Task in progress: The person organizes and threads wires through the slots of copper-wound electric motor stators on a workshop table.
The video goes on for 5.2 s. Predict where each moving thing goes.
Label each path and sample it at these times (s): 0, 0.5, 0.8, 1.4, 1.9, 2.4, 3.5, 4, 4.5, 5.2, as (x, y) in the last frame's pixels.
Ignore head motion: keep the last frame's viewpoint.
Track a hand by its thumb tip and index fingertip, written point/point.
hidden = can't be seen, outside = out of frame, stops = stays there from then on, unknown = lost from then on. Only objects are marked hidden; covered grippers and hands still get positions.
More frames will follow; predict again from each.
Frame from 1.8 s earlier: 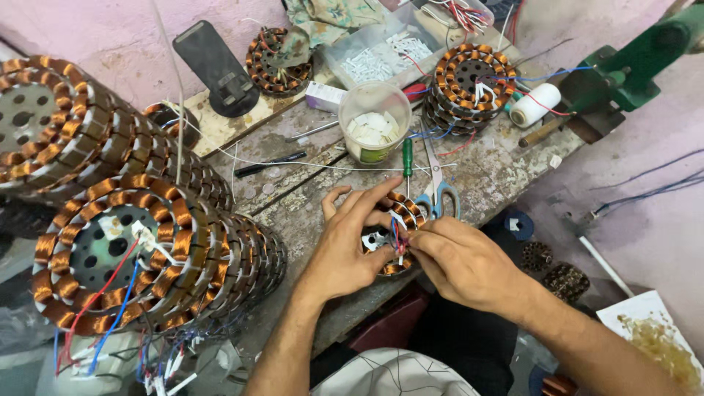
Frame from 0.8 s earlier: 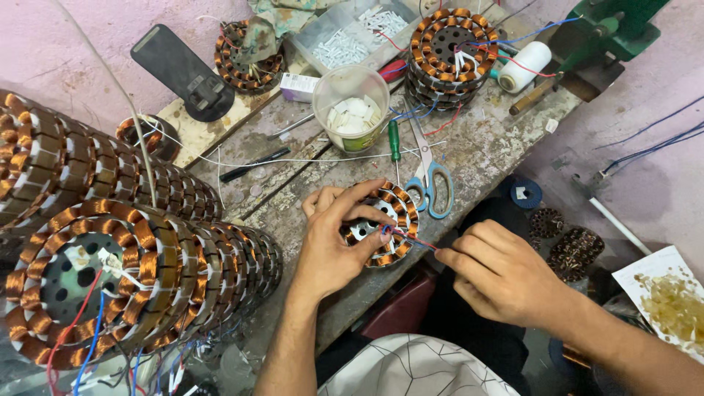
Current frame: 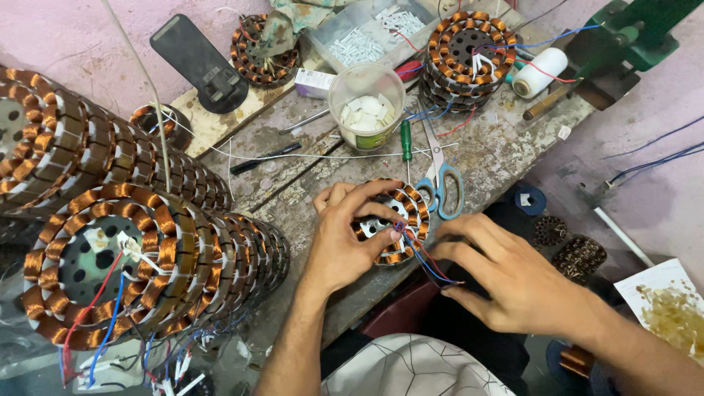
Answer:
left hand: (399, 237)/(397, 183) (398, 235)/(396, 184) (396, 235)/(395, 190) (396, 233)/(394, 193) (396, 234)/(394, 196) (395, 233)/(393, 199) (396, 233)/(403, 208) (391, 214)/(380, 204) (386, 209)/(375, 202) (384, 226)/(388, 211)
right hand: (449, 301)/(439, 260) (424, 252)/(426, 234) (452, 262)/(455, 242) (433, 263)/(434, 250) (420, 270)/(425, 256) (461, 294)/(471, 279) (449, 292)/(448, 276) (387, 206)/(382, 177) (409, 254)/(393, 221) (405, 246)/(400, 225)

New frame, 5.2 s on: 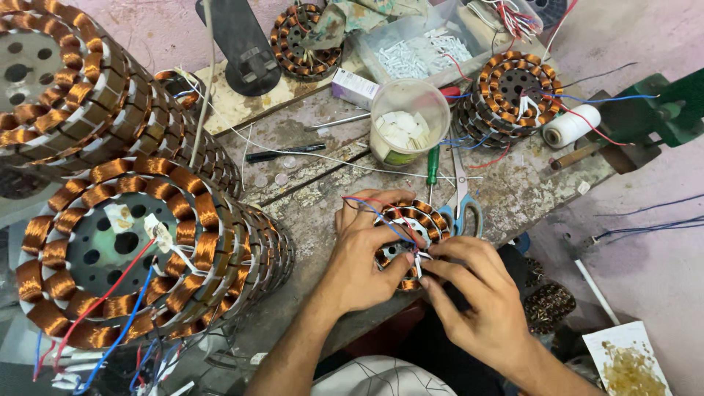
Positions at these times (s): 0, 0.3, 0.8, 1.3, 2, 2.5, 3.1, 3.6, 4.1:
right hand: (425, 283)/(427, 262) (421, 273)/(424, 263) (423, 285)/(421, 255) (428, 291)/(425, 262) (424, 288)/(426, 270) (422, 277)/(426, 262) (451, 279)/(423, 256) (457, 290)/(421, 257) (443, 294)/(426, 270)

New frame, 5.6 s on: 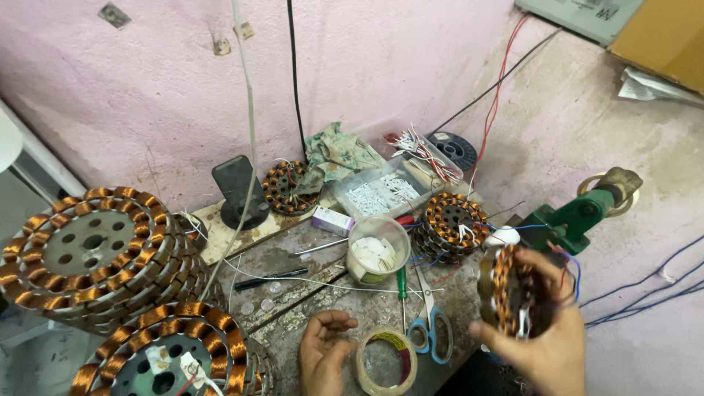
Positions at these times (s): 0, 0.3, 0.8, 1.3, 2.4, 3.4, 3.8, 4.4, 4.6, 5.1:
copper-wound stator with red and blue leads: (515, 291) (483, 266) (453, 221) (455, 220) (454, 226) stops
copper-wound stator with red and blue leads: (161, 374) (161, 374) (161, 374) (161, 374) outside hidden hidden (410, 359) (410, 366) (406, 364)
left hand: (350, 345)/(344, 316) (351, 347)/(344, 320) (352, 351)/(346, 324) (366, 356)/(363, 332) (367, 346)/(362, 329) (317, 298)/(325, 288) (281, 317)/(293, 302) (333, 368)/(378, 304) (365, 390)/(380, 316) (375, 367)/(368, 360)
right hand: (468, 324)/(513, 258) (453, 292)/(495, 245) (441, 245)/(469, 201) (441, 252)/(469, 188) outside/(143, 342) (407, 383)/(436, 317) (400, 394)/(419, 327) outside/(373, 363) (367, 387)/(372, 370) (379, 382)/(384, 367)

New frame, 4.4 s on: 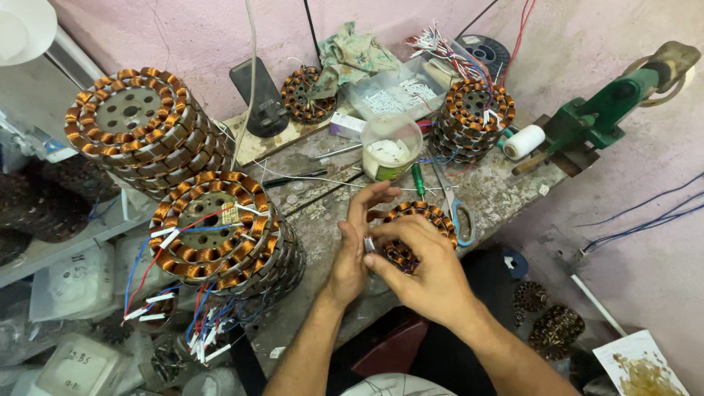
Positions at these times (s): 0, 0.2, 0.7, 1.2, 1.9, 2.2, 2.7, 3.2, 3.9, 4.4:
copper-wound stator with red and blue leads: (418, 236) (414, 240) (411, 244) (410, 249) (409, 260) (403, 265) (406, 270) (413, 266) (402, 267) (394, 263)
left hand: (336, 226)/(385, 185) (363, 240)/(386, 193) (381, 236)/(375, 232) (361, 226)/(360, 225) (342, 211)/(339, 209) (352, 207)/(345, 199) (399, 257)/(407, 245) (399, 257)/(411, 241) (400, 253)/(408, 247) (407, 257)/(412, 249)
right hand: (372, 263)/(379, 234) (373, 253)/(378, 240) (384, 250)/(389, 237) (382, 280)/(391, 234) (420, 271)/(421, 237) (416, 262)/(415, 252) (424, 268)/(429, 250) (419, 265)/(420, 254) stops

